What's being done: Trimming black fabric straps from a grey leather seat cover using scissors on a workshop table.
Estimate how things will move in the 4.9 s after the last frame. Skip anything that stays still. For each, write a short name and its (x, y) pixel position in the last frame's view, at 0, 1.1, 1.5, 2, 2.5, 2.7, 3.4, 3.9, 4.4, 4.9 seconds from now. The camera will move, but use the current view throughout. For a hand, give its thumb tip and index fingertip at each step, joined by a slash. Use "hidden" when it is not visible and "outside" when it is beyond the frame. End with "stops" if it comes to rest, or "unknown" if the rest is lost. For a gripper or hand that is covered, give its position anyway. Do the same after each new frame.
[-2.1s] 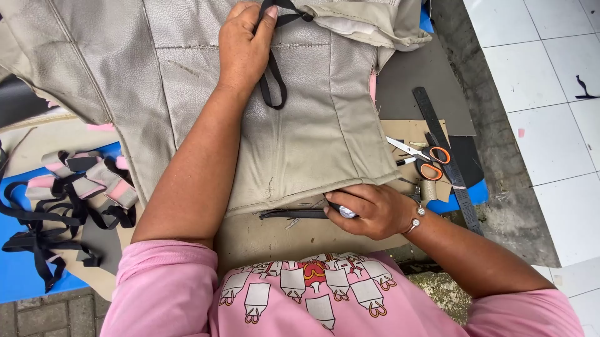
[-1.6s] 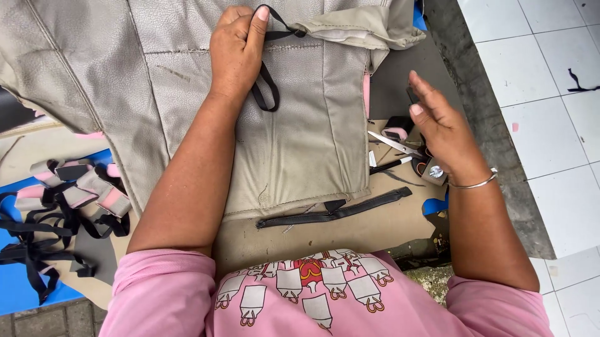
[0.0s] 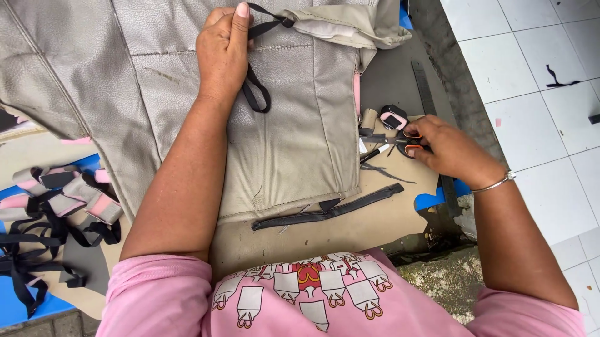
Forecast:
scissors with black and orange handles: (396, 140) (323, 39) (290, 64) (309, 51) (313, 53) (311, 53) (311, 57) (307, 58) (299, 55) (293, 57)
black fabric strap loop: (253, 77) (254, 53) (238, 59) (246, 62) (245, 66) (246, 66) (239, 63) (240, 67) stops
grey leather seat cover: (208, 86) (201, 66) (191, 60) (193, 62) (193, 66) (194, 66) (193, 66) (209, 59) stops
left hand: (243, 9)/(257, 34) (278, 33)/(274, 32) outside/(229, 0) (263, 26)/outside (264, 38)/(263, 5) (265, 40)/(262, 6) (259, 33)/(235, 5) (258, 40)/outside (254, 39)/outside (253, 40)/outside
right hand: (415, 148)/(411, 131) (347, 72)/(328, 49) (309, 89)/(295, 73) (343, 69)/(315, 68) (350, 67)/(329, 61) (345, 67)/(327, 60) (344, 71)/(326, 60) (338, 73)/(321, 62) (332, 71)/(315, 59) (323, 71)/(307, 59)

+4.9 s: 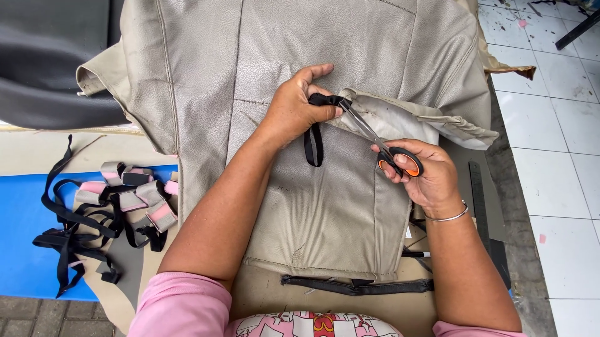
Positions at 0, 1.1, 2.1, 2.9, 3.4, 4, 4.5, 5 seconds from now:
scissors with black and orange handles: (382, 146) (390, 142) (386, 140) (394, 147) (392, 147) (388, 146) (380, 145) (378, 144)
black fabric strap loop: (315, 129) (322, 128) (332, 116) (324, 125) (322, 103) (324, 100) stops
left hand: (340, 113)/(330, 68) (346, 102)/(338, 79) (350, 116)/(351, 86) (341, 92)/(337, 82) (340, 96)/(337, 82) (331, 94)/(334, 76) (336, 91)/(334, 77) (342, 91)/(338, 80)
right hand: (396, 157)/(383, 142) (406, 156)/(393, 141) (399, 153)/(385, 139) (411, 158)/(396, 144) (407, 157)/(391, 145) (401, 156)/(387, 144) (391, 159)/(382, 144) (391, 160)/(384, 144)

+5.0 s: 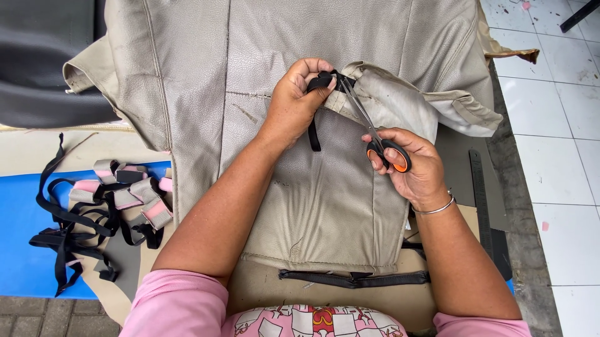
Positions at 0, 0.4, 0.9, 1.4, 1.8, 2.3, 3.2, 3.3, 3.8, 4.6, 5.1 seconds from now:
scissors with black and orange handles: (374, 135) (371, 136) (371, 135) (372, 134) (376, 127) (393, 137) (386, 136) (383, 136) (394, 132) stops
black fabric strap loop: (314, 88) (318, 91) (318, 92) (320, 93) (338, 112) (319, 90) (318, 91) (317, 90) (319, 90) (316, 96) (315, 94)
left hand: (335, 81)/(330, 70) (337, 84)/(333, 71) (339, 87)/(336, 76) (341, 90)/(339, 77) (358, 114)/(356, 99) (334, 85)/(333, 75) (336, 86)/(332, 75) (336, 83)/(332, 74) (330, 79)/(336, 68) (344, 94)/(331, 68) (340, 92)/(325, 65)
right hand: (387, 151)/(380, 135) (385, 151)/(373, 134) (389, 149)/(377, 134) (389, 148)/(378, 132) (390, 144)/(381, 126) (410, 149)/(398, 134) (403, 148)/(388, 135) (401, 147)/(387, 133) (411, 144)/(396, 130) stops

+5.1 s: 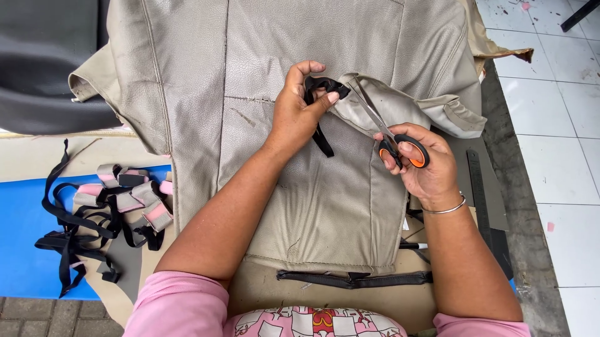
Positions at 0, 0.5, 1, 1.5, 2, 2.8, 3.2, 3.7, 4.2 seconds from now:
scissors with black and orange handles: (387, 134) (388, 136) (384, 136) (382, 134) (374, 133) (368, 136) stops
black fabric strap loop: (311, 97) (311, 98) (310, 99) (312, 99) (306, 95) (304, 94) stops
left hand: (335, 96)/(320, 69) (337, 95)/(322, 68) (336, 98)/(323, 71) (339, 95)/(324, 69) (329, 88)/(318, 62) stops
right hand: (402, 146)/(391, 132) (404, 147)/(389, 133) (399, 145)/(386, 135) (392, 145)/(381, 134) (378, 152)/(379, 130) (372, 156)/(371, 135) (373, 152)/(370, 133) (380, 152)/(372, 136) (375, 156)/(371, 137)

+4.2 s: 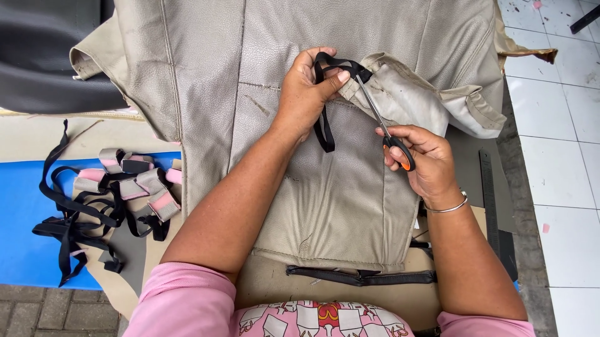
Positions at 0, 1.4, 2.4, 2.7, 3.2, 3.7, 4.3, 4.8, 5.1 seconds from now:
right hand: (392, 150)/(389, 131) (398, 150)/(387, 133) (400, 154)/(389, 136) (399, 149)/(392, 130) (397, 153)/(387, 135) (400, 150)/(392, 133) (404, 151)/(392, 132) (408, 149)/(393, 133) (408, 148)/(397, 132)

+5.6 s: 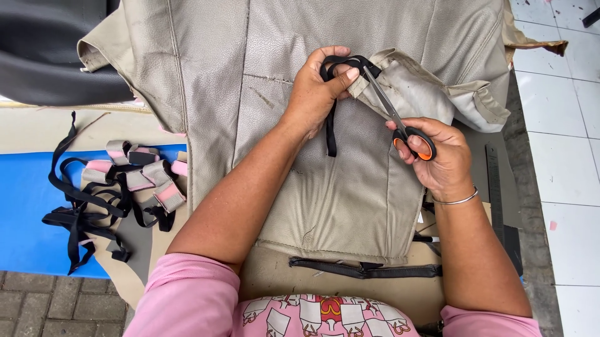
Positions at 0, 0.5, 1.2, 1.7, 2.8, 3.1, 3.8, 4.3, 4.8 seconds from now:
scissors with black and orange handles: (398, 124) (403, 125) (396, 126) (393, 131) (405, 110) (399, 129) (398, 144) stops
black fabric strap loop: (327, 77) (351, 115) (408, 139) (364, 205) (364, 175) (344, 155) (336, 155) stops
grey leather seat cover: (301, 98) (303, 98) (307, 102) (309, 107) (302, 106) (302, 103) (299, 106) stops
left hand: (356, 72)/(347, 52) (357, 137)/(361, 129) (345, 138)/(345, 127) (375, 141)/(366, 147) (365, 132)/(358, 96) (352, 103)/(352, 98) (341, 96)/(343, 95) (343, 95)/(344, 97) (340, 94)/(349, 100)
right hand: (411, 139)/(400, 122) (410, 146)/(407, 123) (388, 140)/(392, 123) (385, 154)/(396, 131) (401, 127)/(407, 112) (398, 148)/(392, 128) (411, 155)/(392, 147) (412, 155)/(390, 146) (415, 156)/(398, 144)

